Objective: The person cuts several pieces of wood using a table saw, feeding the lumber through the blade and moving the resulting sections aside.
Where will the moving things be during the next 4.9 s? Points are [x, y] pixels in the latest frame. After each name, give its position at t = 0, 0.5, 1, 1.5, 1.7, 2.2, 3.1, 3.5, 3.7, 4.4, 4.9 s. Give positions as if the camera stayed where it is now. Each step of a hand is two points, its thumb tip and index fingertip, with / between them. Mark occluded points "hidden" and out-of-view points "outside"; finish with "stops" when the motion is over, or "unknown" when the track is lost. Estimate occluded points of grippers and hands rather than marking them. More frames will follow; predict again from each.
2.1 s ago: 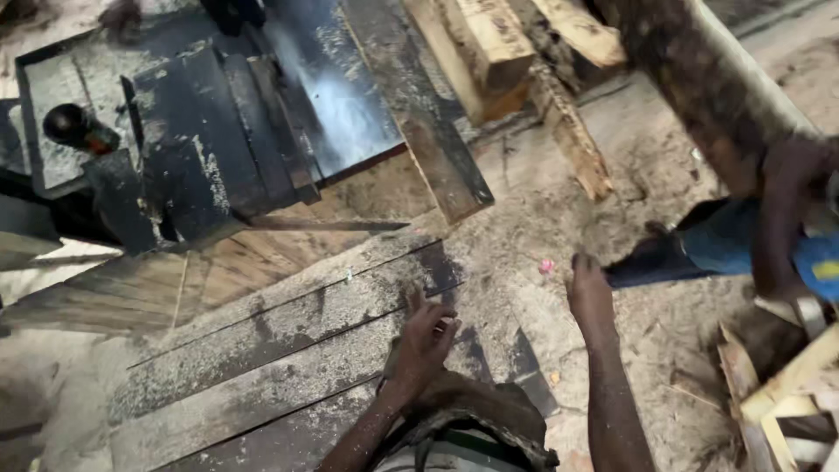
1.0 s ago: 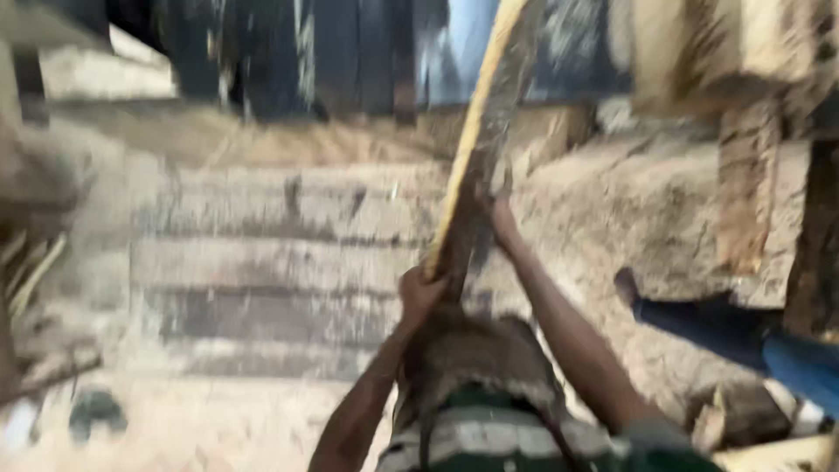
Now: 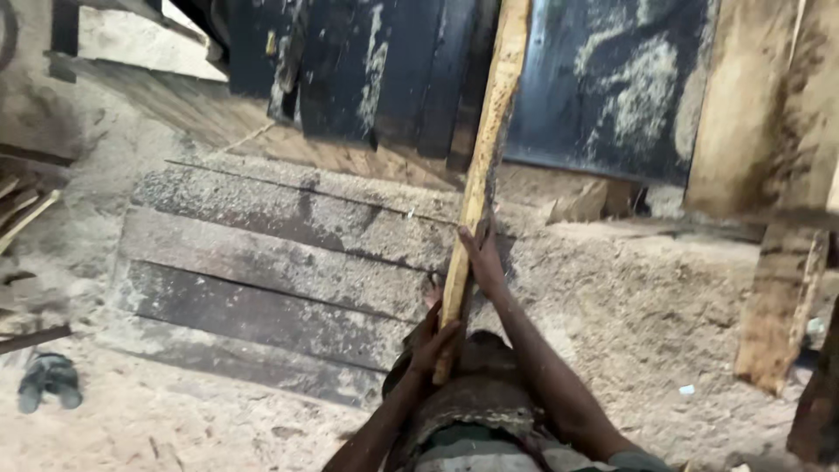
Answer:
thin bark-edged wooden plank: [488, 164] [498, 73] outside outside outside outside outside outside outside stops
left hand: [456, 321]/[446, 295] [463, 294]/[453, 264] [489, 210]/[465, 182] [513, 131]/[492, 88] [518, 102]/[496, 56] [500, 68]/[487, 55] outside [499, 91]/[500, 88] [438, 208]/[439, 210] [439, 269]/[436, 272] [536, 192]/[523, 189]
right hand: [466, 228]/[492, 208] [469, 197]/[501, 177] [476, 115]/[507, 104] [496, 68]/[528, 48] [501, 31]/[534, 16] [514, 57]/[486, 75] outside outside [580, 46]/[576, 36] [628, 186]/[618, 181] outside

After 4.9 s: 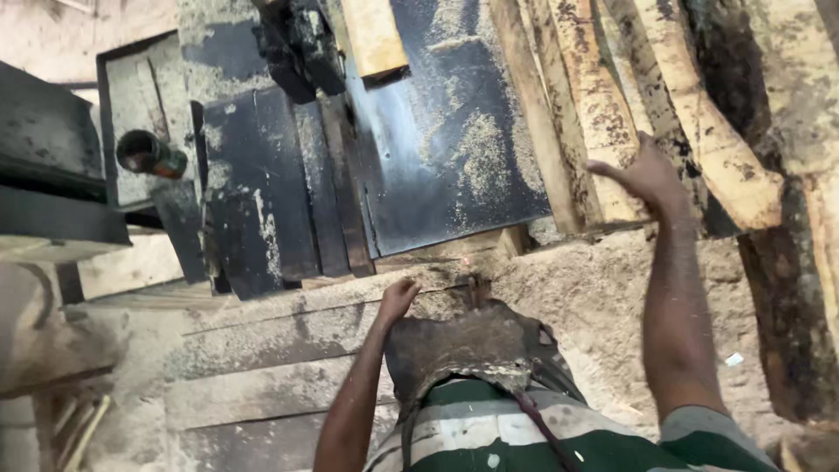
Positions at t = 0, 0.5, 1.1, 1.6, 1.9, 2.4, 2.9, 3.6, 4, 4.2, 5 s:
thick dark-speckled timber piece: [596, 105] [501, 76] [428, 256] [390, 278] [392, 274] [387, 250] [385, 201] [373, 154] [378, 149] [370, 142] [364, 122]
left hand: [424, 282]/[419, 279] [505, 181]/[522, 187] [452, 382]/[439, 358] [425, 374]/[415, 354] [426, 371]/[419, 350] [427, 365]/[415, 344] [422, 312]/[406, 293] [408, 217]/[386, 200] [408, 195]/[387, 189] [408, 198]/[393, 191] [386, 157]/[383, 152]
right hand: [600, 159]/[672, 119] [510, 196]/[583, 175] [461, 340]/[472, 316] [433, 330]/[447, 305] [432, 330]/[445, 306] [434, 323]/[449, 298] [430, 267]/[442, 248] [418, 173]/[438, 158] [419, 162]/[423, 155] [432, 187]/[440, 172] [419, 142]/[432, 128]

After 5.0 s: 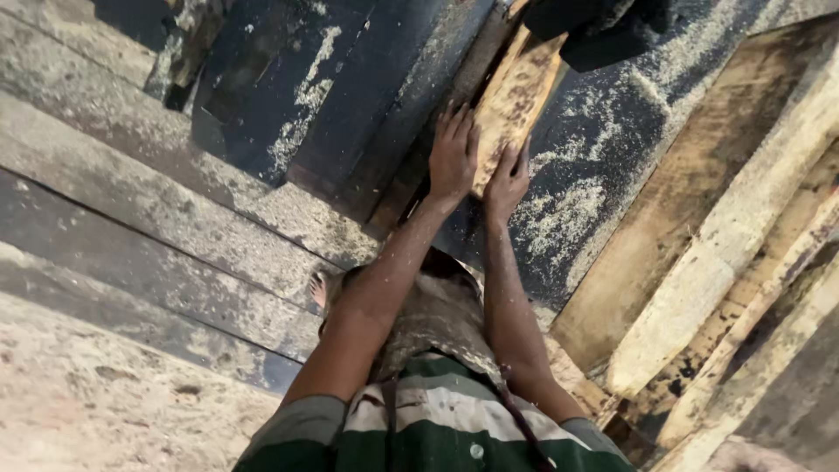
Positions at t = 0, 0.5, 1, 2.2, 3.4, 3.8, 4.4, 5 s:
thick dark-speckled timber piece: [518, 92] [538, 94] hidden [453, 235] [494, 186] [500, 143] [508, 162] [516, 129]
left hand: [475, 129]/[470, 111] [460, 148]/[455, 123] [342, 286]/[338, 270] [382, 336]/[380, 324] [435, 291]/[427, 253] [464, 217]/[455, 180] [447, 228]/[448, 211] [496, 146]/[495, 144]
right hand: [514, 146]/[530, 138] [573, 97]/[586, 96] [609, 65]/[612, 57] [387, 301]/[457, 287] [428, 258]/[502, 234] [460, 177]/[526, 163] [486, 247]/[500, 227] [556, 130]/[551, 123]

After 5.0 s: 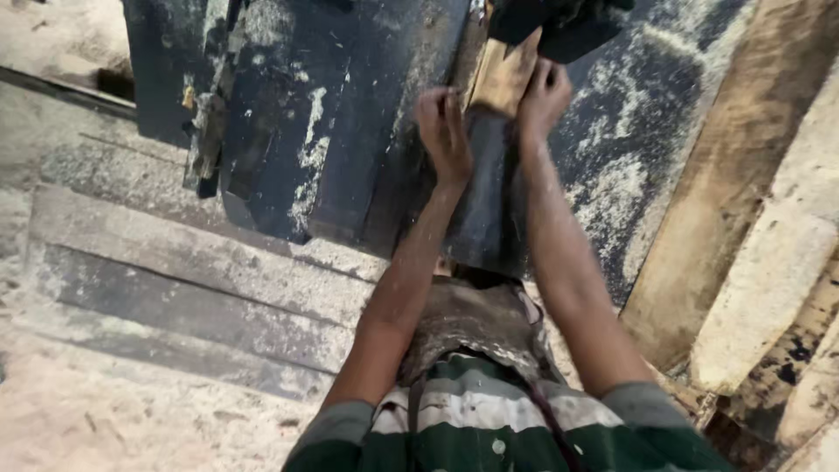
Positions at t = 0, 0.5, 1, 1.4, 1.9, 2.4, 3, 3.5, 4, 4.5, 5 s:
thick dark-speckled timber piece: [505, 72] [541, 7] [541, 7] [460, 222] [414, 233] [438, 172] [467, 71] [465, 116] [490, 60] [507, 20] [449, 213]
left hand: [453, 92]/[455, 92] [341, 316]/[347, 309] [372, 325]/[376, 319] [395, 334]/[388, 316] [371, 380]/[378, 368] [431, 339]/[389, 284] [481, 170]/[438, 99] [430, 206]/[431, 175] [432, 148]/[427, 128] [335, 363]/[329, 358] [403, 329]/[392, 306]
right hand: [543, 55]/[539, 51] [589, 63]/[590, 63] [532, 106]/[550, 94] [432, 261]/[476, 225] [362, 348]/[411, 322] [392, 282]/[453, 243] [445, 92]/[514, 52] [483, 170]/[479, 148] outside [574, 71]/[575, 65] [420, 237]/[462, 206]

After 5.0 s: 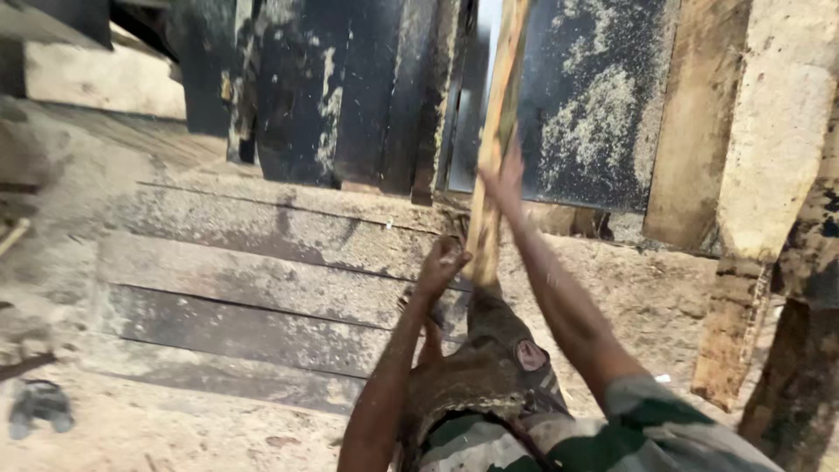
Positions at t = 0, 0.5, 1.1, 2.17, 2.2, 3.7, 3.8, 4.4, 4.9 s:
thick dark-speckled timber piece: [499, 131] [463, 165] [474, 101] [477, 32] [474, 31] [555, 9] [555, 9] [536, 103] [492, 230]
left hand: [468, 257]/[452, 243] [444, 324]/[442, 320] [477, 236]/[444, 187] [460, 123]/[464, 93] [461, 112]/[464, 82] [385, 317]/[385, 321] [381, 330]/[381, 340] [382, 331]/[379, 337] [460, 359]/[453, 331]
right hand: [474, 165]/[511, 123] [433, 260]/[472, 226] [446, 181]/[485, 154] [493, 78]/[489, 70] [492, 64]/[490, 57] [549, 213]/[564, 192] [549, 216]/[563, 196] [491, 159]/[550, 128] [482, 340]/[502, 311]

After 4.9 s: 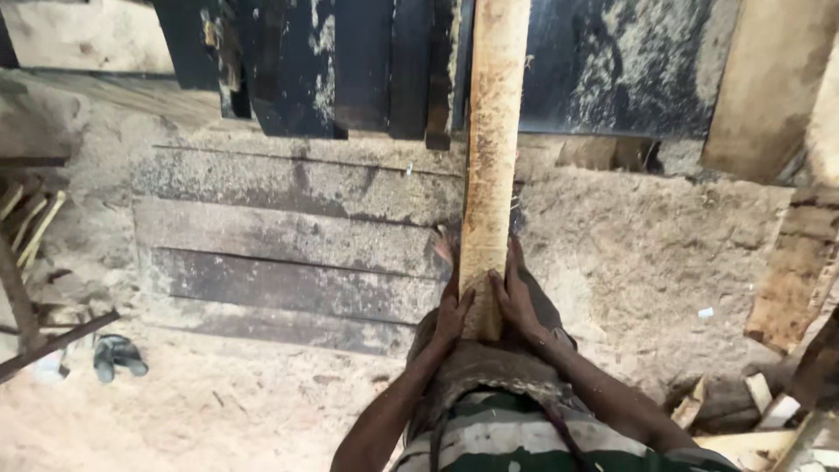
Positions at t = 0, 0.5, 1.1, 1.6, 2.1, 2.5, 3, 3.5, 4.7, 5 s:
thick dark-speckled timber piece: [493, 151] [491, 148] [491, 70] [492, 80] [489, 18] outside outside hidden hidden hidden
wide pale wooden slab: [826, 105] [826, 105] [826, 105] [826, 105] [826, 105] [826, 105] [826, 105] [826, 105] outside outside
left hand: [472, 292]/[463, 266] [476, 278]/[480, 277] [484, 167]/[482, 164] [489, 205]/[493, 197] [493, 140]/[503, 141] [504, 94]/[521, 111] [512, 8]/[526, 21] [471, 222]/[476, 223] [749, 148]/[741, 175] [751, 104]/[715, 110]
right hand: [493, 271]/[512, 240] [496, 257]/[507, 233] [502, 140]/[523, 106] [512, 232]/[516, 186] [510, 157]/[522, 101] [513, 111]/[522, 49] [533, 7]/outside unknown

